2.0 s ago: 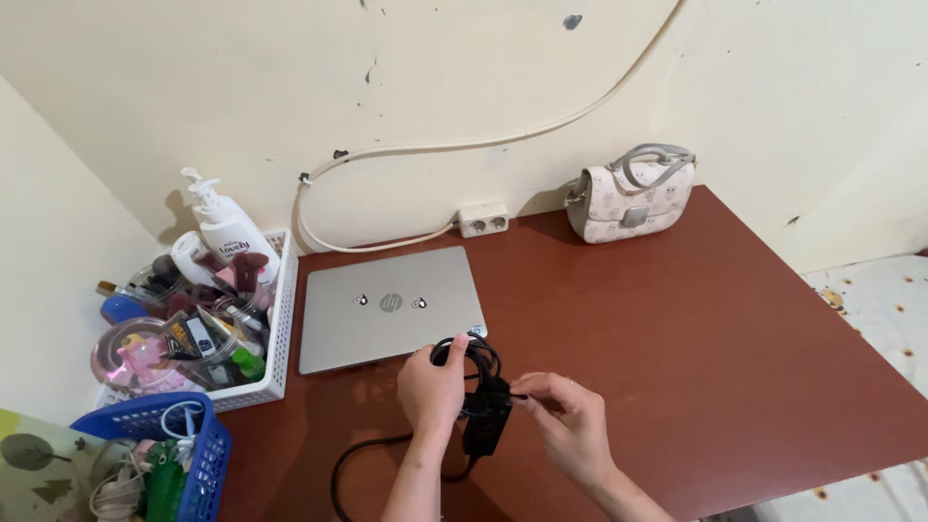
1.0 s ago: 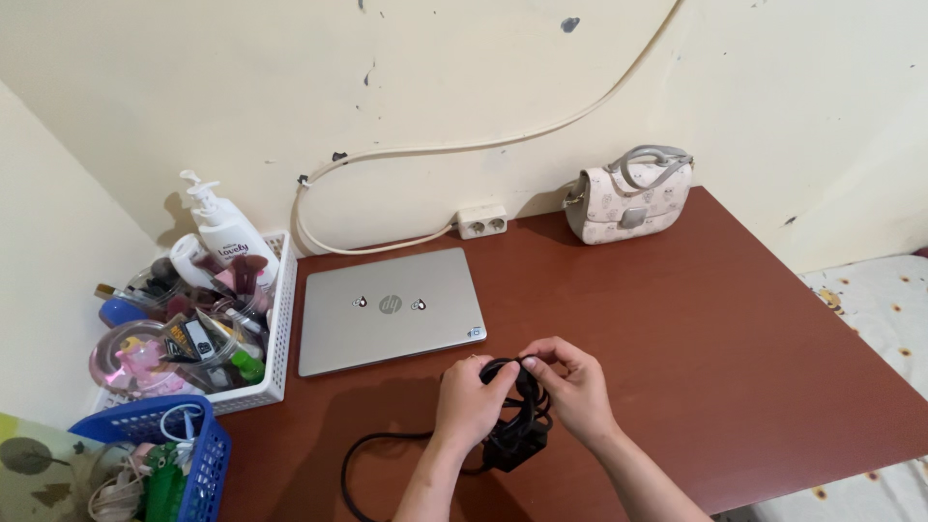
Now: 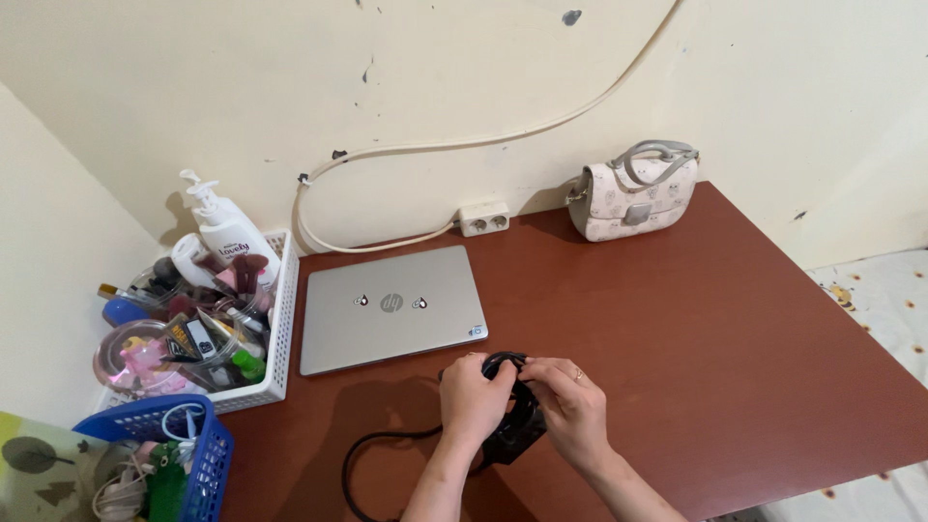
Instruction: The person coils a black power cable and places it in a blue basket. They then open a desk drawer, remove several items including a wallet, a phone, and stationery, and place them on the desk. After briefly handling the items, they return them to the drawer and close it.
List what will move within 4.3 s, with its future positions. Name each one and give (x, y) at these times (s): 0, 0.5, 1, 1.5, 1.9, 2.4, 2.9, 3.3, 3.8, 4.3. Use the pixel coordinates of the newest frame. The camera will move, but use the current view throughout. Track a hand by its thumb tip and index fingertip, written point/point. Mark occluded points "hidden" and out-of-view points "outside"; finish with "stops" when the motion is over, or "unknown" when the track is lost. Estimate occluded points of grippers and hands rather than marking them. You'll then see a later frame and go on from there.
black power cable with adapter: (513, 406) (496, 385) (494, 389) (495, 391) (508, 389) (516, 400) (518, 418) (524, 432) (519, 435) (506, 434)
left hand: (508, 362)/(505, 374) (480, 348)/(478, 356) (478, 347)/(481, 368) (485, 349)/(479, 359) (507, 356)/(490, 370) (510, 393)/(512, 383) (499, 396)/(499, 390) (507, 414)/(517, 407) (495, 418)/(499, 413) (473, 415)/(483, 395)
right hand: (533, 378)/(528, 373) (531, 387)/(526, 379) (497, 411)/(490, 403) (501, 398)/(497, 391) (512, 386)/(523, 334) (526, 394)/(522, 358) (524, 371)/(502, 376) (521, 394)/(500, 395) (537, 428)/(509, 415) (545, 386)/(539, 389)

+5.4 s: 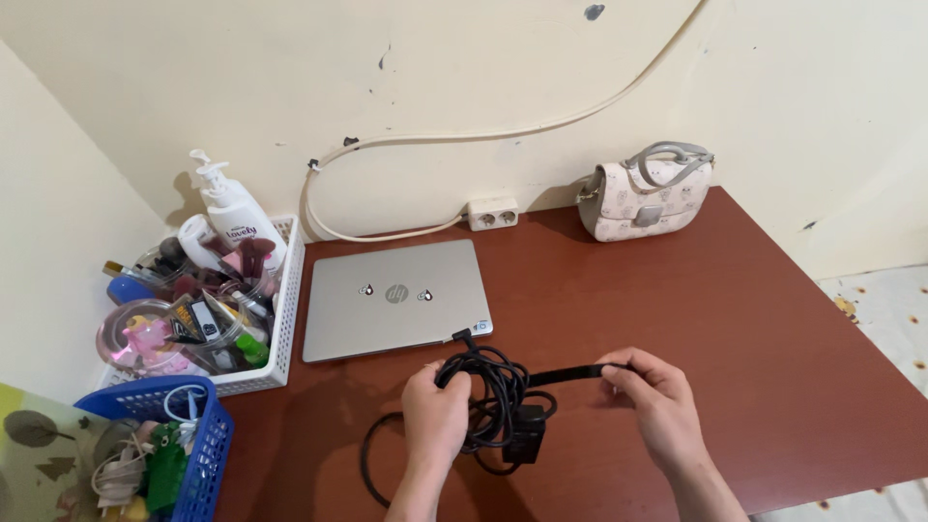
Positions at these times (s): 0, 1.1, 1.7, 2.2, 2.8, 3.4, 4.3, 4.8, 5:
black power cable with adapter: (496, 403) (512, 392) (530, 424) (533, 431) (523, 425) (504, 410) (505, 402) (494, 393) (494, 385)
left hand: (459, 378)/(467, 379) (527, 389)/(504, 382) (527, 407)/(512, 397) (529, 413)/(500, 411) (512, 397)/(500, 396) (486, 379)/(489, 375) (483, 379)/(484, 385) (486, 367)/(472, 378) (491, 365)/(474, 367)
right hand: (609, 368)/(598, 372) (528, 419)/(531, 398) (552, 374)/(544, 373) (543, 411)/(521, 385) (558, 364)/(543, 354) (541, 394)/(547, 391) (552, 360)/(548, 352) (522, 415)/(514, 387) (529, 423)/(523, 401)

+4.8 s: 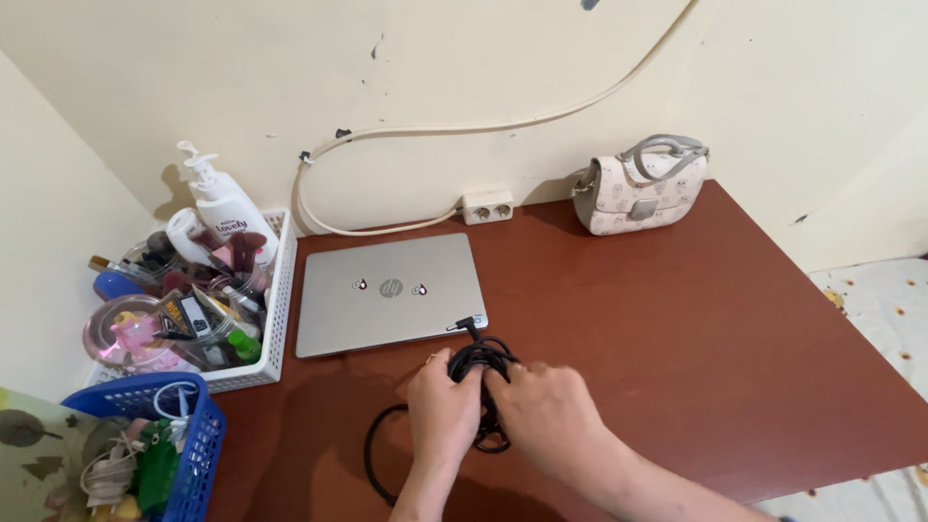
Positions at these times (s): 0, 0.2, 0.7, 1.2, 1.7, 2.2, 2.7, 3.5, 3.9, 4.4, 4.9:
left hand: (478, 363)/(465, 374) (484, 361)/(466, 364) (457, 363)/(449, 361) (463, 365)/(454, 363) (463, 367)/(450, 365) (456, 374)/(458, 371) (485, 380)/(476, 387) (470, 370)/(464, 373) (485, 372)/(481, 380) (479, 369)/(479, 374) (464, 360)/(467, 368)
right hand: (515, 409)/(506, 382) (522, 418)/(516, 396) (504, 390)/(498, 380) (511, 381)/(531, 404) (508, 411)/(505, 393) (548, 358)/(545, 376) (505, 372)/(503, 357) (497, 412)/(495, 344) (498, 402)/(497, 350) (494, 388)/(498, 377) (514, 400)/(521, 394)

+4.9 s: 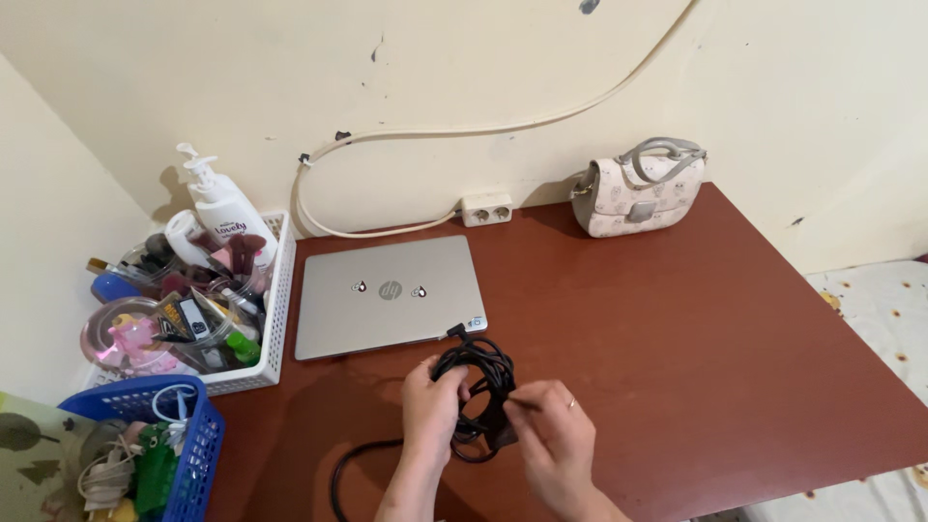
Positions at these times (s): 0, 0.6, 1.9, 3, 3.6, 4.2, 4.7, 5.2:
black power cable with adapter: (481, 391) (491, 399) (482, 381) (493, 395) (487, 397) (490, 385) (556, 332) (600, 323)
left hand: (461, 365)/(465, 372) (478, 371)/(474, 378) (475, 356)/(462, 357) (495, 384)/(464, 374) (493, 375)/(470, 383) (458, 383)/(459, 341) (514, 426)/(466, 351) (530, 416)/(522, 416)
right hand: (512, 404)/(519, 397) (515, 356)/(521, 369) (538, 380)/(529, 375) (525, 382)/(512, 388) (512, 395)/(510, 340) (495, 354)/(495, 355) (578, 292)/(559, 296) (636, 273)/(625, 287)

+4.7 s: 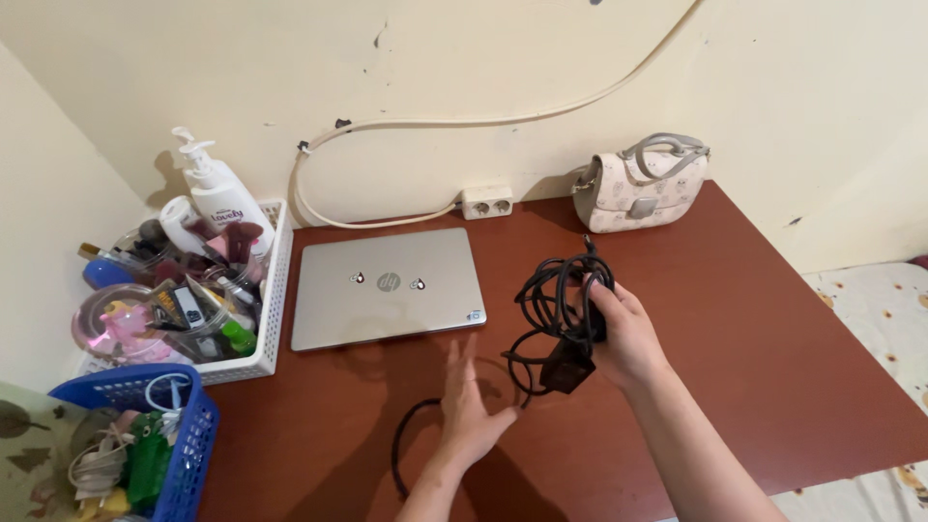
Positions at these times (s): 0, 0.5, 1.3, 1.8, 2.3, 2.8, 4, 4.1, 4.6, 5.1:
black power cable with adapter: (566, 319) (616, 312) (598, 307) (577, 354) (532, 397) (523, 392) (524, 355) (508, 348) (348, 370) (158, 410)
left hand: (516, 410)/(471, 333) (532, 400)/(524, 400) (476, 341)/(481, 336) (485, 329)/(479, 356) (501, 340)/(496, 348) (519, 299)/(512, 284) (464, 314)/(485, 305) (448, 350)/(459, 312) (341, 352)/(386, 343) (150, 408)/(217, 362)
right hand: (591, 279)/(570, 283) (653, 263)/(641, 277) (665, 246)/(653, 261) (632, 279)/(624, 286) (549, 355)/(544, 336) (481, 424)/(559, 310) (514, 344)/(517, 333) (510, 321)/(510, 318) (395, 306)/(400, 304) (190, 360)/(204, 359)

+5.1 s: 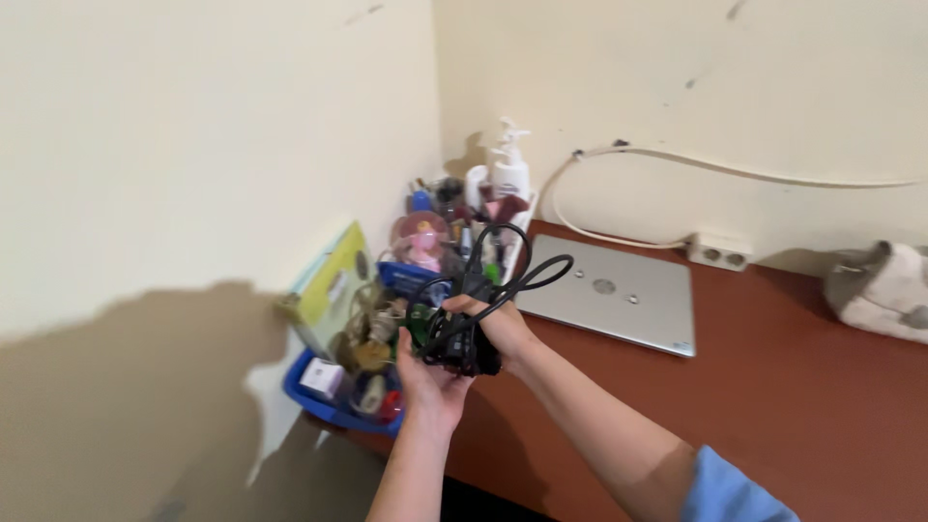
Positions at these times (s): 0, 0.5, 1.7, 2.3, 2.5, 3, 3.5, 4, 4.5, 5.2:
black power cable with adapter: (464, 328) (388, 312) (410, 284) (407, 265) (407, 265) hidden hidden hidden hidden hidden
wooden desk drawer: hidden hidden hidden hidden outside outside outside (914, 521) outside outside
left hand: (398, 329)/(444, 314) (358, 333)/(391, 317) (423, 301)/(377, 319) (641, 374)/(594, 345) (756, 441)/(736, 409) outside outside outside/(870, 498) outside/(896, 508) outside
right hand: (450, 303)/(452, 306) (393, 296)/(387, 311) (459, 301)/(474, 294) (653, 372)/(639, 349) (756, 446)/(732, 416) outside/(844, 521) outside outside/(902, 493) outside outside

